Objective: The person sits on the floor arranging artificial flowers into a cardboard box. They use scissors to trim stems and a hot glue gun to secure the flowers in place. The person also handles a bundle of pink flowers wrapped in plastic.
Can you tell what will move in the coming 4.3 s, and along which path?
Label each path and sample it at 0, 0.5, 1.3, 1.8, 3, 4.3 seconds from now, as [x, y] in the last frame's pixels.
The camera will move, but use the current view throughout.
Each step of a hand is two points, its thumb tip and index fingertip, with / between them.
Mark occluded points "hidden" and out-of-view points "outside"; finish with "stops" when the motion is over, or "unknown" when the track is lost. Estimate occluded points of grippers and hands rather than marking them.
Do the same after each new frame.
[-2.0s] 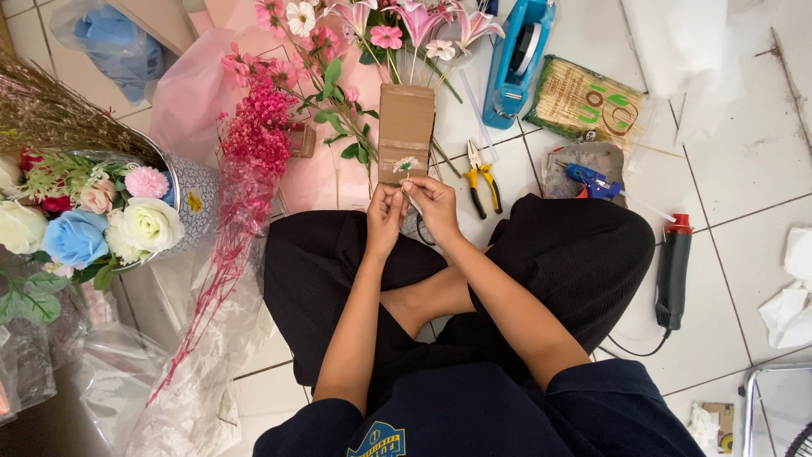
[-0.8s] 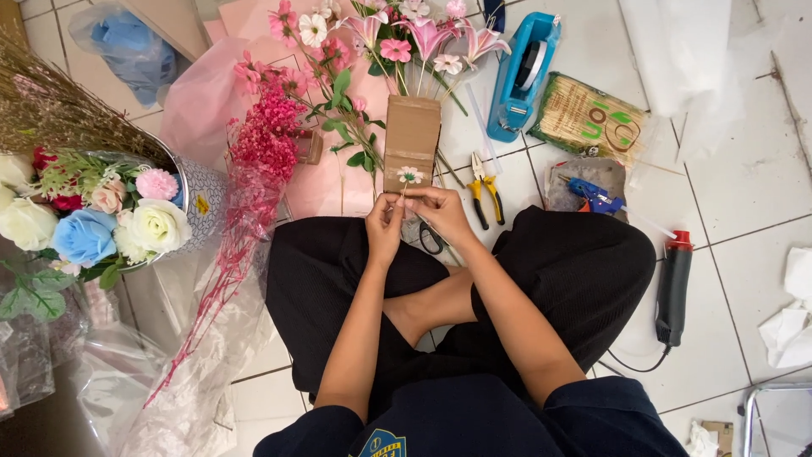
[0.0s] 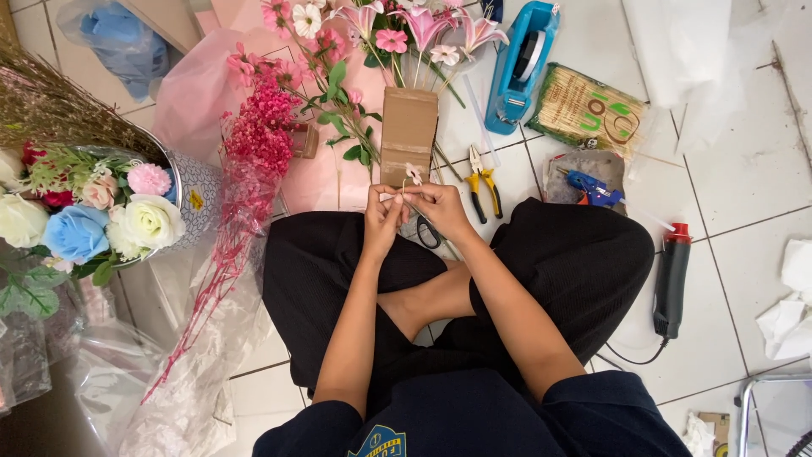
small pale pink flower on a stem: [412, 175] [408, 173] [421, 173] [418, 172] [411, 165] [416, 157]
left hand: [398, 195]/[396, 192] [400, 196]/[403, 200] [402, 195]/[404, 200] [398, 195]/[408, 202] [400, 196]/[402, 201] [400, 197]/[410, 203]

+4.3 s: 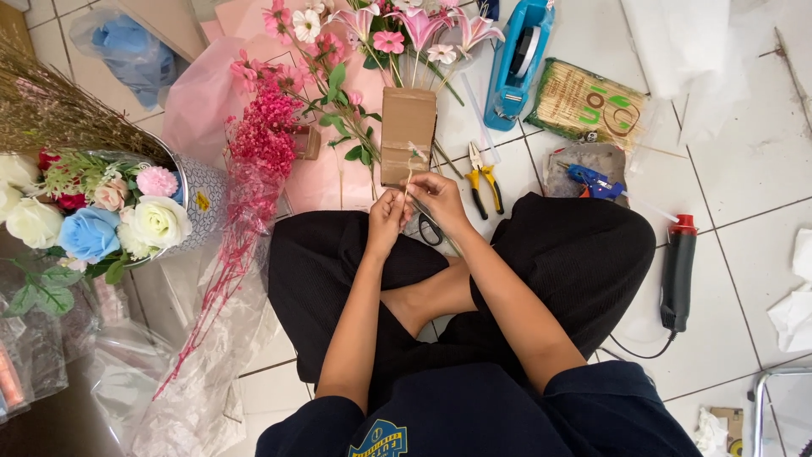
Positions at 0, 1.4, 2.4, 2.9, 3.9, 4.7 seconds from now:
small pale pink flower on a stem: [415, 154] [401, 105] [404, 171] [443, 190] [333, 146] [343, 141]
cardboard box with artificial lilies: [409, 129] [409, 128] [410, 165] [436, 195] [424, 202] [424, 202]
left hand: [401, 194]/[410, 200] [407, 153]/[401, 148] [417, 198]/[414, 198] [433, 212]/[435, 208] [382, 160]/[377, 160] [385, 160]/[381, 161]
right hand: [403, 185]/[402, 177] [415, 160]/[420, 130] [434, 191]/[443, 161] [448, 181]/[453, 160] [438, 186]/[444, 165] [437, 185]/[443, 165]

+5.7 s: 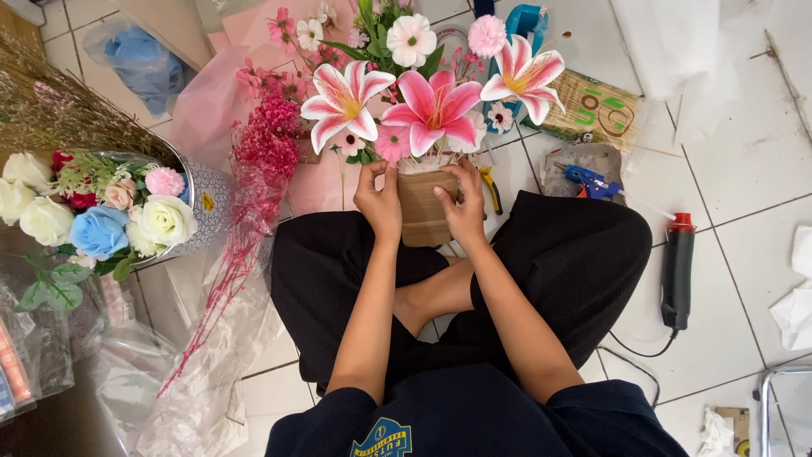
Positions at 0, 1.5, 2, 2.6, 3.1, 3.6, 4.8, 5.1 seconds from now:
cardboard box with artificial lilies: [425, 203] [421, 198] [415, 192] [425, 156] [440, 139] stops
pink flower bundle in plastic wrap: [252, 223] [252, 223] [252, 223] [252, 223] [253, 197] [260, 197] [393, 255] [395, 257]
left hand: [390, 162]/[388, 165] [394, 171]/[376, 164] [402, 188]/[381, 179] [402, 186]/[388, 162] [276, 210]/[236, 182] [272, 212]/[239, 177] [396, 208]/[356, 177] [407, 219]/[359, 181]
right hand: [437, 184]/[442, 165] [430, 183]/[435, 164] [422, 193]/[450, 160] [441, 155]/[464, 128] [444, 161]/[456, 138] [417, 183]/[411, 167] [406, 203]/[437, 165] [409, 193]/[408, 195]

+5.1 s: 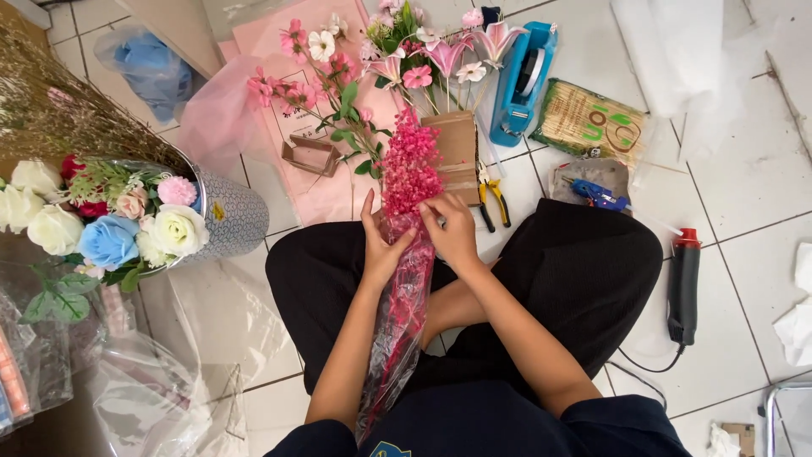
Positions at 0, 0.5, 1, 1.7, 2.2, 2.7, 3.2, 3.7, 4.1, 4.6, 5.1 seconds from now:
pink flower bundle in plastic wrap: [406, 269] [404, 272] [410, 278] stops
left hand: [416, 230]/[369, 191] [409, 233]/[371, 197] [404, 242]/[388, 234] [401, 251]/[397, 253] [404, 253]/[398, 242] [407, 249]/[404, 243] [390, 238]/[390, 235] [393, 235]/[391, 225] [410, 243]/[402, 234] [408, 247]/[413, 244] [397, 239]/[400, 234]
right hand: [420, 205]/[419, 206] [415, 217]/[420, 209] [422, 214]/[427, 198] [418, 237]/[417, 232] [413, 243]/[414, 244] [409, 246]/[411, 239] [411, 245]/[414, 241] [410, 244]/[416, 241] [408, 242]/[411, 239] [417, 231]/[416, 232] [413, 234]/[415, 216]

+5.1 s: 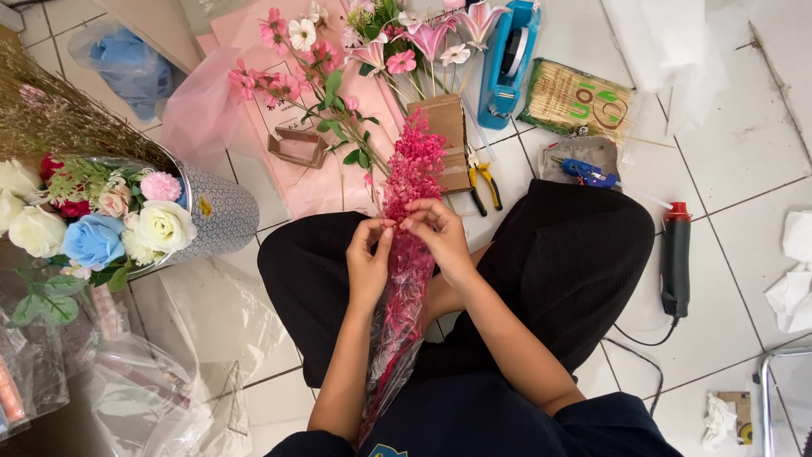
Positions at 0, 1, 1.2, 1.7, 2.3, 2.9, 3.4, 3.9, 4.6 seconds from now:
left hand: [389, 228]/[392, 222] [396, 232]/[396, 222] [393, 233]/[395, 224] [362, 234]/[365, 233] [372, 244]/[376, 244] [361, 242]/[364, 238] [365, 233]/[361, 213] [403, 203]/[402, 197] [399, 209]/[398, 208]
right hand: [405, 222]/[406, 204] [405, 215]/[407, 203] [405, 214]/[406, 205] [414, 209]/[412, 203] [409, 182]/[404, 185] [410, 201]/[416, 200] [410, 200]/[410, 192] [408, 204]/[414, 190] [408, 193]/[409, 199]

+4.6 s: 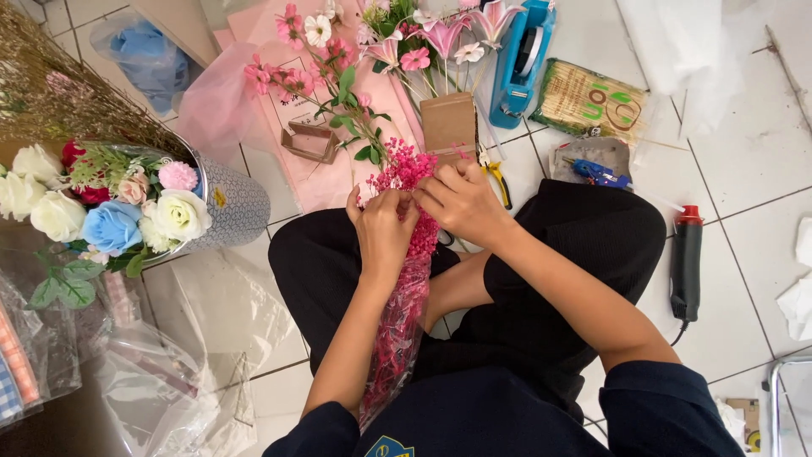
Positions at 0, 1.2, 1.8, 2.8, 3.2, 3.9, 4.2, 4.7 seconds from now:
left hand: [410, 204]/[408, 203] [394, 222]/[394, 207] [394, 236]/[384, 237] [388, 233]/[381, 237] [391, 237]/[388, 238] [398, 242]/[394, 231] [398, 238]/[391, 234] [403, 239]/[401, 235]
right hand: [419, 187]/[421, 193] [434, 194]/[432, 184] [405, 207]/[410, 212] [401, 192]/[402, 191] [513, 132]/[509, 134] [515, 158]/[527, 141] [436, 206]/[431, 200] [441, 204]/[434, 188]

